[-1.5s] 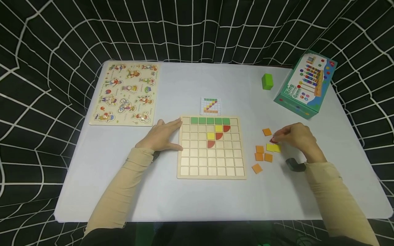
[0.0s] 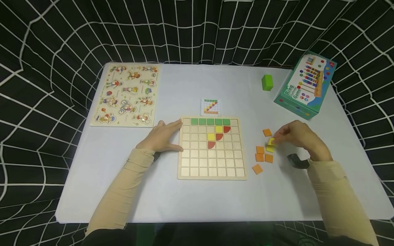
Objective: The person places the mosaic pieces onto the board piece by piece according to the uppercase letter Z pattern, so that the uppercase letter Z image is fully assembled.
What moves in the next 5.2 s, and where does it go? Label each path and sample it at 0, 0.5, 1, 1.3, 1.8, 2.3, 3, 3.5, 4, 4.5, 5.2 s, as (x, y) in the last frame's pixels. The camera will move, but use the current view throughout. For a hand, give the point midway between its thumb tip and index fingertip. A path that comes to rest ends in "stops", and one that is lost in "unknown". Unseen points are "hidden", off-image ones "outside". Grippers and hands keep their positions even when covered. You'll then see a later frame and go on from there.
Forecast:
yellow square tile: (272, 141) (232, 137) (209, 140) (203, 144) stops
red quarter-circle tile: (274, 140) (274, 140) (274, 140) (274, 140) (274, 140) (274, 140) (274, 140) (273, 140) (272, 138) (242, 137) (206, 150)
right hand: (278, 140) (237, 136) (215, 140) (209, 144) (207, 145) (224, 139) (266, 138) (280, 141) (278, 139) (247, 138) (210, 151)

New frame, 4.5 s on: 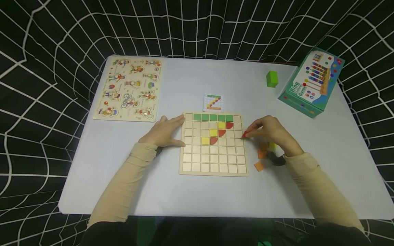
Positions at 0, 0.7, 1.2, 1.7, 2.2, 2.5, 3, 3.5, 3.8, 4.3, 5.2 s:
red quarter-circle tile: (245, 135) (209, 147) (205, 149) stops
yellow square tile: (272, 146) (272, 146) (272, 146) (272, 146) (272, 146) (273, 145) (273, 145) (265, 138) (234, 139) (207, 144) (196, 149)
right hand: (250, 135) (212, 148) (207, 150) (214, 144) (248, 139) (269, 141) (279, 147) (271, 138) (241, 139) (212, 144) (202, 149)

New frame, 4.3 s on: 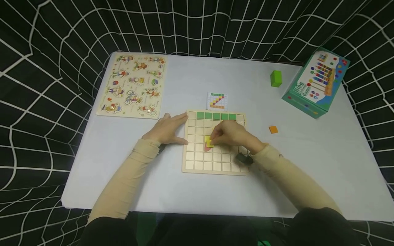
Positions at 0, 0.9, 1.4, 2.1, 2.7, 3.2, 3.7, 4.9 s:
yellow square tile: (210, 143) (199, 147) stops
orange square tile: (266, 146) (266, 146) (266, 146) (266, 146) (266, 146) (258, 141) (224, 143) (199, 155)
right hand: (216, 143) (205, 147) (217, 142) (263, 143) (272, 146) (265, 141) (231, 143) (204, 154)

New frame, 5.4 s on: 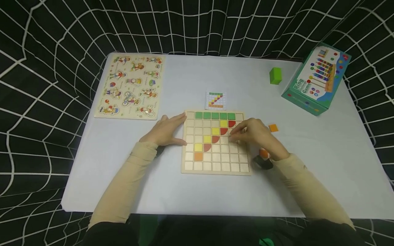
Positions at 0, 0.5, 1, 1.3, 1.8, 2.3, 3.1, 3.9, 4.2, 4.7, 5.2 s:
orange square tile: (273, 128) (273, 128) (273, 127) (263, 125) (235, 133) (211, 153) (207, 156) stops
orange square tile: (263, 154) (263, 154) (263, 154) (263, 154) (263, 154) (263, 154) (263, 154) (263, 154) (264, 153) (260, 149) (227, 149)
right hand: (235, 137) (277, 127) (278, 127) (270, 124) (241, 133) (219, 153) (215, 157) (253, 143) (266, 152) (264, 151) (233, 148)

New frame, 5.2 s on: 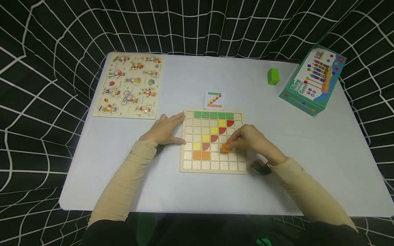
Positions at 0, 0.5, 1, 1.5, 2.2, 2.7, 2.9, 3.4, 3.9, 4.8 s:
orange square tile: (225, 148) (215, 156) stops
orange square tile: (271, 153) (271, 153) (271, 153) (271, 153) (272, 154) (252, 144) (237, 148) (225, 156) stops
right hand: (231, 147) (220, 155) (221, 153) (251, 146) (278, 155) (258, 145) (242, 147) (229, 155) (235, 152) (264, 163)

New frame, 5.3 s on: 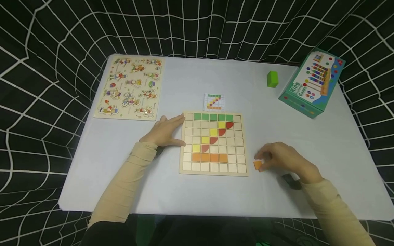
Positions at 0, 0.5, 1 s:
orange square tile: (258, 165) (249, 149) (232, 158)
right hand: (262, 166) (253, 152) (236, 157)

